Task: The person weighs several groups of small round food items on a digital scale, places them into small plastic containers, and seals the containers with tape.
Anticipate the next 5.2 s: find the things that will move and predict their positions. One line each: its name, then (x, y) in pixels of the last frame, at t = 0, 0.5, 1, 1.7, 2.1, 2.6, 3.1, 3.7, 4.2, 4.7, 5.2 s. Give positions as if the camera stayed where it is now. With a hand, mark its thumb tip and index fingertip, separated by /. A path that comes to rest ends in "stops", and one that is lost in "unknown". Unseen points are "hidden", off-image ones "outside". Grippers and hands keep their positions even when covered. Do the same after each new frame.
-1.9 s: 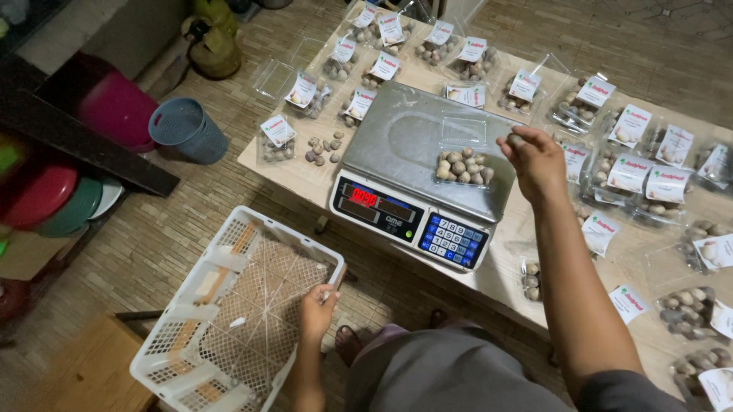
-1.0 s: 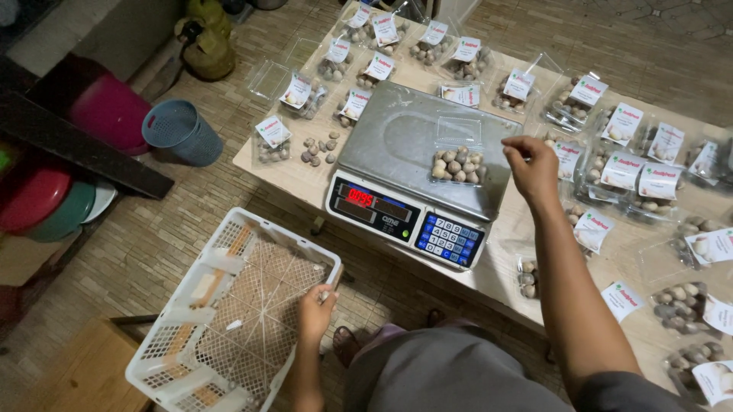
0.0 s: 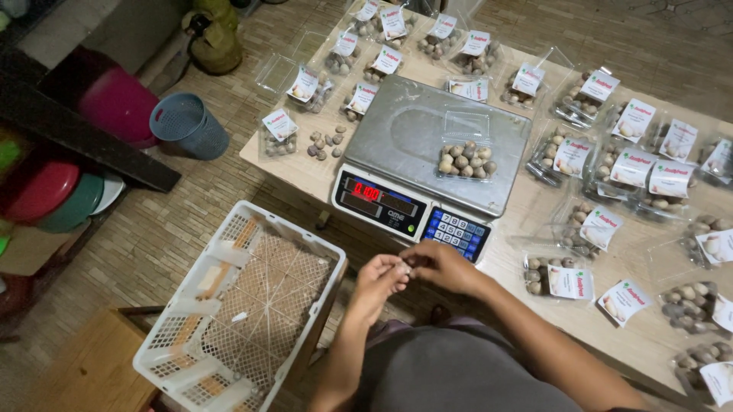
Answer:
left hand: (402, 269)/(400, 260) (415, 283)/(408, 278) (242, 371)/(239, 365) (277, 352)/(266, 367) (284, 353)/(284, 348) (293, 268)/(290, 260) (431, 188)/(434, 177) (443, 169)/(425, 154) (413, 172)/(395, 187) (411, 185)/(396, 192) (428, 196)/(426, 190)
right hand: (411, 273)/(401, 255) (404, 300)/(396, 281) (413, 302)/(401, 285) (379, 299)/(379, 292) (373, 302)/(369, 293) (482, 225)/(480, 238) (497, 178)/(498, 169) (492, 176)/(490, 173) (538, 206)/(536, 219) (534, 267)/(529, 258) (538, 329)/(536, 320)

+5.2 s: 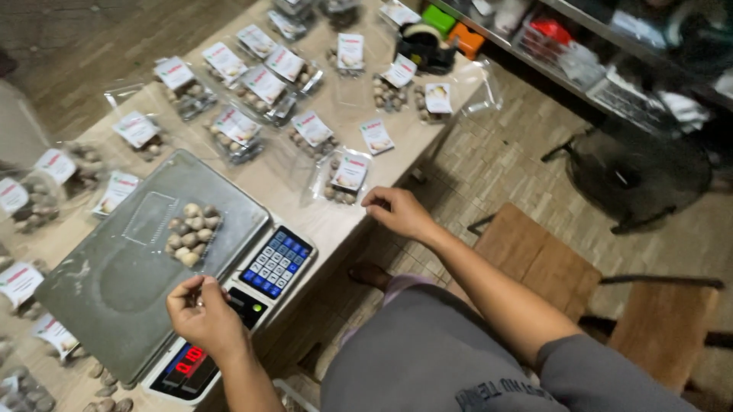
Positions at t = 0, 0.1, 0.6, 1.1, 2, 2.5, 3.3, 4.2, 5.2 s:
left hand: (207, 279)/(198, 281) (211, 272)/(202, 273) (197, 281)/(187, 286) (206, 297)/(198, 300) (230, 280)/(230, 280) (217, 307)/(212, 305) (200, 311)/(194, 313) (190, 327)/(182, 331) (171, 326)/(153, 324)
right hand: (371, 208)/(364, 207) (377, 204)/(371, 204) (382, 202)/(377, 203) (401, 224)/(395, 224) (430, 224)/(423, 225) (406, 229)/(398, 230) (395, 230)/(387, 230) (371, 229)/(365, 230) (284, 191)/(282, 194)

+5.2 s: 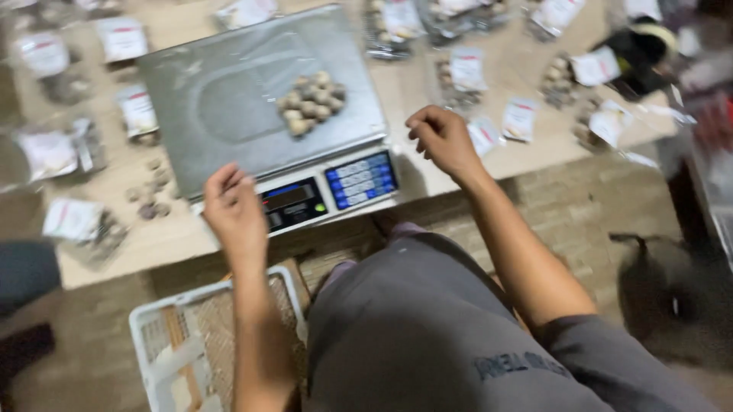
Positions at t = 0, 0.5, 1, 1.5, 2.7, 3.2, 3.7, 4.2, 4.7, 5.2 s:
clear plastic clamshell container: (306, 94) (306, 94) (284, 101) (270, 119) (239, 347) (233, 343) (284, 312) (338, 264) (459, 204) (528, 263)
left hand: (246, 179)/(231, 167) (285, 138)/(267, 127) (262, 144)/(257, 136) (253, 164)/(255, 156) (229, 370)/(247, 346) (215, 370)/(219, 352) (268, 327)/(272, 305) (329, 275)/(318, 253) (439, 215)/(426, 185) (474, 227)/(477, 204)
right hand: (414, 125)/(409, 126) (333, 88)/(338, 72) (312, 109)/(319, 84) (304, 96)/(302, 99) (257, 317)/(243, 320) (252, 315)/(239, 305) (298, 290)/(286, 278) (353, 219)/(344, 235) (478, 196)/(464, 182) (529, 275)/(532, 273)

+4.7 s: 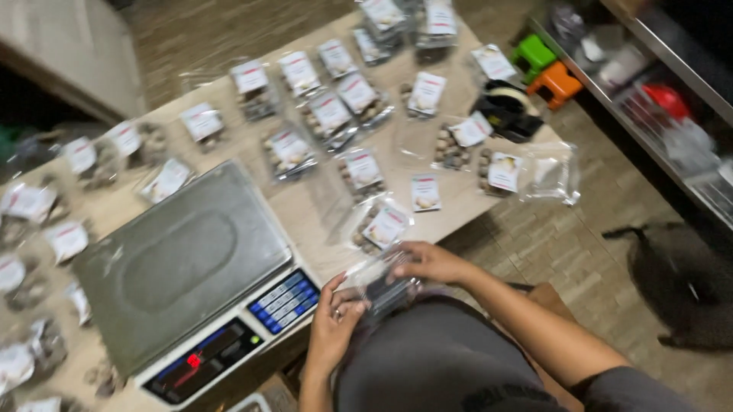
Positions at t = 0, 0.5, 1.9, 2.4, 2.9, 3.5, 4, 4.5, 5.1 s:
clear plastic clamshell container: (378, 286) (505, 300) hidden hidden (495, 375) (495, 375) (488, 380) (495, 361) (429, 218)
white printed label card: (425, 192) (425, 192) (406, 194) (454, 231) (498, 334) (518, 378) (486, 385) (503, 351) (426, 247)
left hand: (360, 304)/(346, 276) (402, 303)/(402, 277) (376, 309)/(371, 291) (393, 301)/(391, 283) (403, 314)/(404, 296) (414, 323)/(413, 302) (366, 333)/(365, 317) (396, 335)/(390, 318) (404, 254)/(375, 214)
right hand: (395, 273)/(385, 259) (512, 312)/(516, 307) (411, 185)/(407, 174) (459, 227)/(463, 230) (500, 340)/(497, 338) (527, 393)/(524, 382) (494, 387)/(497, 383) (506, 351)/(511, 351) (445, 234)/(450, 230)

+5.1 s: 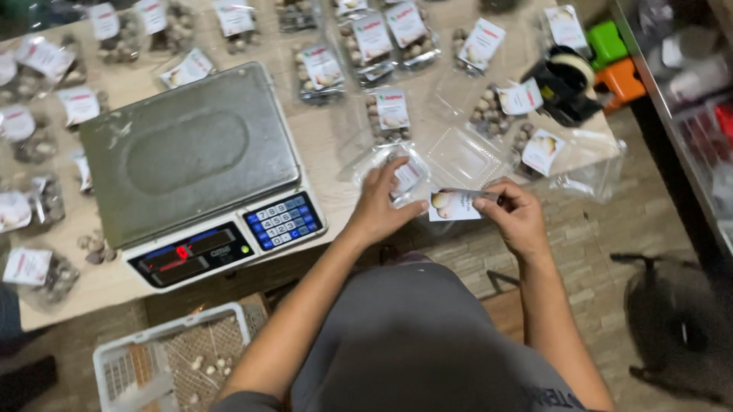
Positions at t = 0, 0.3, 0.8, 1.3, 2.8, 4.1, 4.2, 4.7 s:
digital scale: (200, 174) (200, 174) (200, 174) (200, 174) (210, 199) outside outside outside
clear plastic clamshell container: (464, 177) (416, 163) (325, 234) (251, 382) (146, 251) outside outside outside
white printed label card: (454, 206) (427, 179) (329, 240) (264, 385) (144, 258) outside outside outside
left hand: (426, 210)/(405, 161) (379, 175)/(386, 164) (319, 250)/(293, 220) (259, 398)/(229, 380) (113, 277)/(101, 262) outside outside outside
right hand: (473, 201)/(480, 198) (448, 166)/(453, 163) (326, 226)/(325, 167) (255, 381)/(234, 342) (278, 133)/(286, 140) (106, 339)/(98, 317) (85, 382)/(84, 365) outside

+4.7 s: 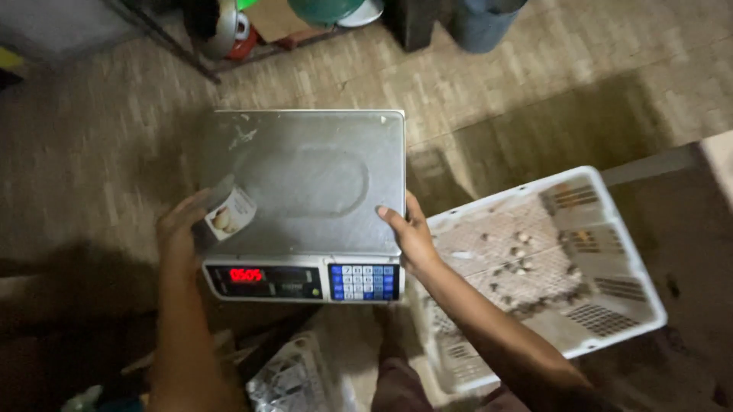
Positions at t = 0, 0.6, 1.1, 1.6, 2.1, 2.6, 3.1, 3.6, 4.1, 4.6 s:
digital scale: (305, 204) (287, 182) (288, 185) stops
clear plastic clamshell container: (227, 214) (238, 187) (233, 180) (252, 192) (268, 187) stops
white printed label card: (230, 214) (243, 191) (256, 193) (267, 203) (274, 196) stops
left hand: (210, 208)/(207, 191) (222, 185)/(226, 174) (235, 197)/(223, 180) (244, 219)/(231, 209) (278, 227)/(264, 215) (497, 319)/(482, 309) (517, 286)/(526, 276) (538, 293)/(546, 274) (495, 290)/(504, 278) (439, 314)/(448, 302)
right hand: (377, 207)/(392, 187) (329, 177)/(347, 168) (337, 198)/(361, 183) (338, 286)/(335, 265) (523, 313)/(528, 314) (550, 308)/(568, 307) (514, 302)/(518, 300) (569, 275)/(572, 266) (516, 312)/(541, 304) (481, 336)/(476, 325)

